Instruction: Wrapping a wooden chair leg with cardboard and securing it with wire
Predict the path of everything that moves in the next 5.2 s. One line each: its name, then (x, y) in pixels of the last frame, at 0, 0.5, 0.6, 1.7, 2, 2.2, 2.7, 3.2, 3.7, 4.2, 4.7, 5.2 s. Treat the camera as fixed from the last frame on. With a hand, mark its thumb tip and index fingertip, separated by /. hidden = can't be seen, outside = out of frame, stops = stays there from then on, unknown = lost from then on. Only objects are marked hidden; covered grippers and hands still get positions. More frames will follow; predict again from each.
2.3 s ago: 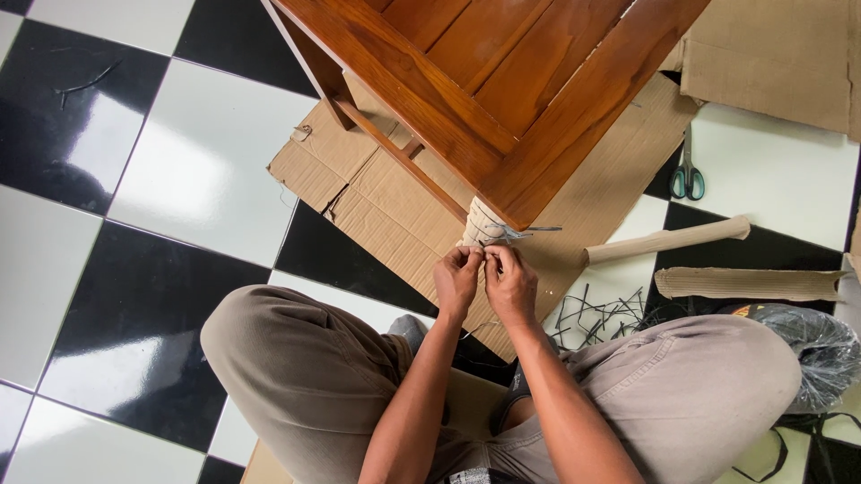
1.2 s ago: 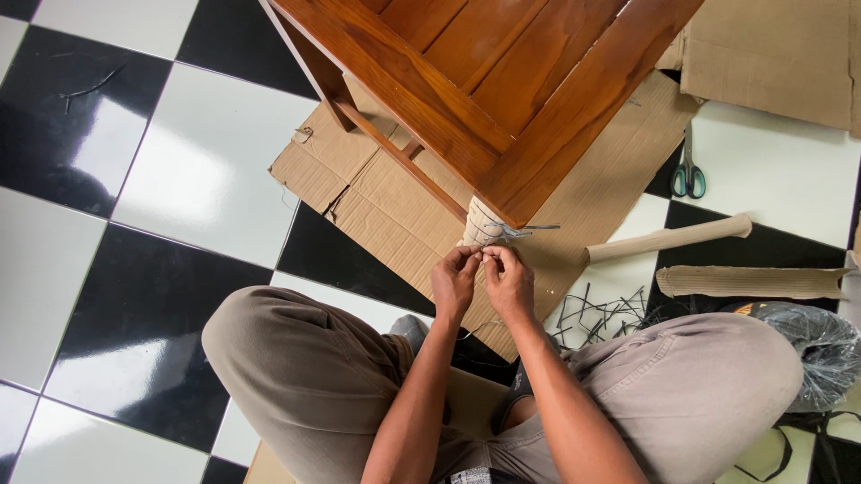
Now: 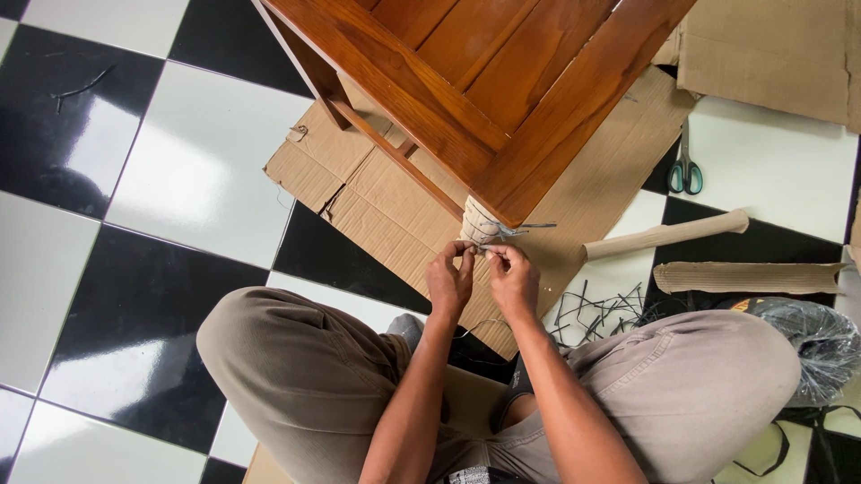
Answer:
black tie string: (478, 246) (482, 250) (484, 252) (491, 257) (493, 259) (495, 260) (494, 258) (504, 260) (504, 238) stops
black tie string: hidden hidden hidden hidden hidden hidden hidden hidden (585, 290) (591, 288) (493, 264) (506, 263)
left hand: (472, 250)/(473, 247) (472, 248)/(473, 243) (478, 252)/(476, 246) (489, 250)/(488, 250) (488, 250)/(487, 250) (492, 251)/(492, 251) (489, 249)/(486, 248) (495, 266)/(493, 268) (497, 282)/(497, 283) (506, 280)/(504, 281) (496, 259)/(495, 264) (462, 244)/(464, 246)
right hand: (492, 256)/(489, 252) (491, 264)/(492, 263) (492, 265)/(493, 266) (491, 271)/(489, 271) (490, 275)/(486, 272) (492, 274)/(488, 273) (490, 276)/(485, 274) (494, 294)/(493, 298) (544, 295)/(556, 291) (565, 289)/(569, 281) (509, 276)/(509, 271) (548, 263)/(553, 272)

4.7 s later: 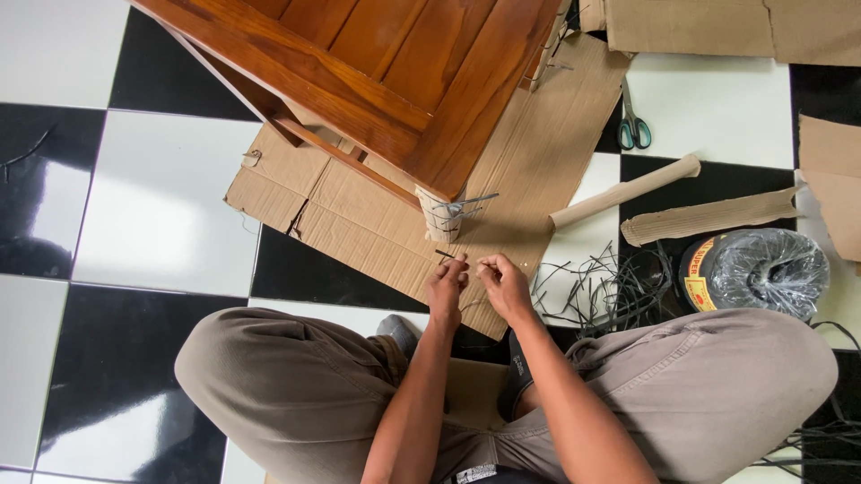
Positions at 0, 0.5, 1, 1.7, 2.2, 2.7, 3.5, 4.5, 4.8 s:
black tie string: (460, 261) (475, 258) (485, 282) (499, 279) (433, 242) (463, 261) (455, 261) stops
left hand: (462, 256)/(464, 260) (428, 247)/(430, 248) (454, 253)/(441, 228) (436, 228)/(427, 225) (422, 244)/(422, 244) (437, 269)/(441, 265) (453, 265)/(454, 262) (459, 281)/(459, 273) (453, 275)/(454, 268)
right hand: (477, 269)/(477, 265) (516, 251)/(524, 259) (506, 224)/(503, 222) (480, 216)/(488, 215) (478, 232)/(487, 237) (479, 246)/(487, 249) (462, 275)/(459, 275) (453, 262)/(457, 260) (462, 261)/(459, 265)

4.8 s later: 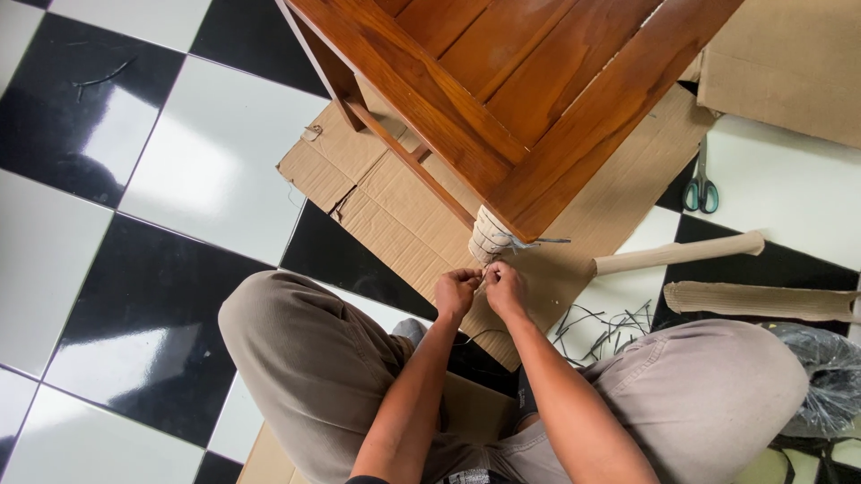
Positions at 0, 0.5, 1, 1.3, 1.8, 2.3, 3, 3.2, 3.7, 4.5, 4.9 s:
left hand: (479, 283)/(480, 276) (479, 273)/(478, 274) (470, 262)/(473, 266) (472, 272)/(477, 265) (477, 279)/(479, 264) (473, 276)/(472, 270) (461, 264)/(460, 268) (458, 262)/(457, 266) (479, 273)/(479, 275) (477, 285)/(479, 278) (475, 275)/(475, 277)
right hand: (492, 271)/(487, 274) (495, 276)/(484, 271) (490, 274)/(485, 275) (488, 275)/(483, 275) (489, 276)/(482, 271) (487, 278)/(484, 271) (504, 270)/(506, 278) (503, 267)/(506, 274) (479, 289)/(477, 288) (489, 270)/(486, 268) (488, 270)/(482, 267)

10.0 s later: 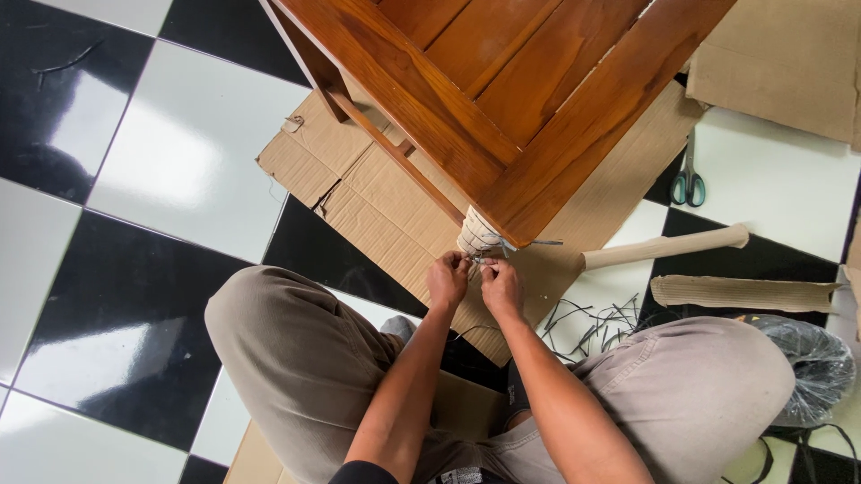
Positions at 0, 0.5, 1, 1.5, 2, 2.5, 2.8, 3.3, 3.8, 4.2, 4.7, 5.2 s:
black tie string: (475, 262) (475, 260) (480, 263) (477, 264) (474, 264) (476, 267) (477, 268) (479, 282) stops
left hand: (469, 263)/(467, 261) (466, 255)/(467, 256) (479, 263)/(477, 266) (472, 260)/(472, 260) (470, 260)/(469, 261) (470, 275)/(471, 274) (458, 270)/(456, 267) (357, 102)/(363, 96) (314, 18)/(340, 22) (289, 19)/(307, 37) (263, 0)/(279, 23) (316, 11)/(317, 23)
right hand: (486, 268)/(484, 264) (484, 268)/(487, 264) (487, 272)/(485, 271) (484, 277)/(480, 276) (485, 281)/(478, 280) (483, 292)/(483, 289) (499, 276)/(495, 276) (669, 153)/(682, 120) (560, 163)/(636, 116) (543, 193)/(621, 137) (533, 110)/(610, 44) (601, 69)/(650, 21)

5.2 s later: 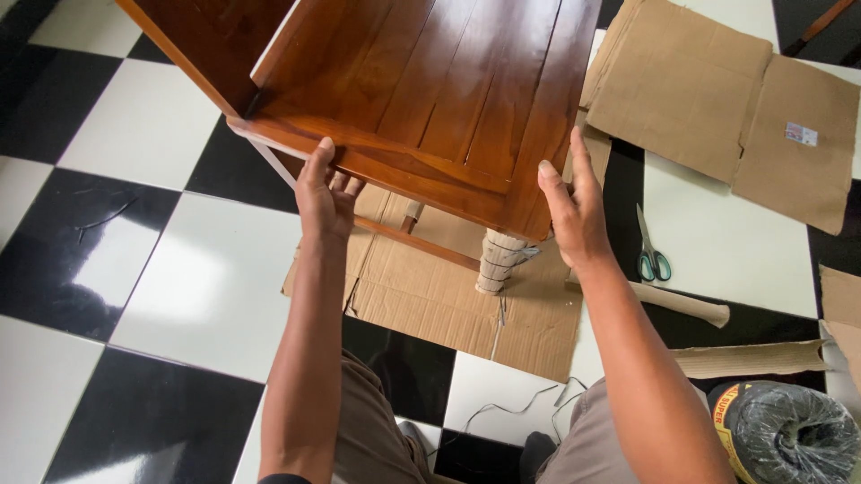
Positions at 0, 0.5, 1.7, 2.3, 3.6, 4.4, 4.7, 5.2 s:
rolled cardboard strip: (654, 296) (654, 296) (635, 317) (635, 345) (437, 292) (436, 278) stops
left hand: (329, 139)/(329, 144) (357, 178)/(338, 188) (521, 404)/(516, 390) (511, 383)/(509, 368) (396, 291)/(401, 282) (406, 278)/(412, 272) (416, 285)/(409, 263) (414, 290)/(407, 277)
right hand: (547, 167)/(580, 131) (572, 143)/(588, 110) (619, 326)/(633, 303) (627, 344)/(617, 339) (502, 302)/(496, 290) (478, 291)/(467, 266) (473, 290)/(468, 264) (469, 296)/(469, 259)

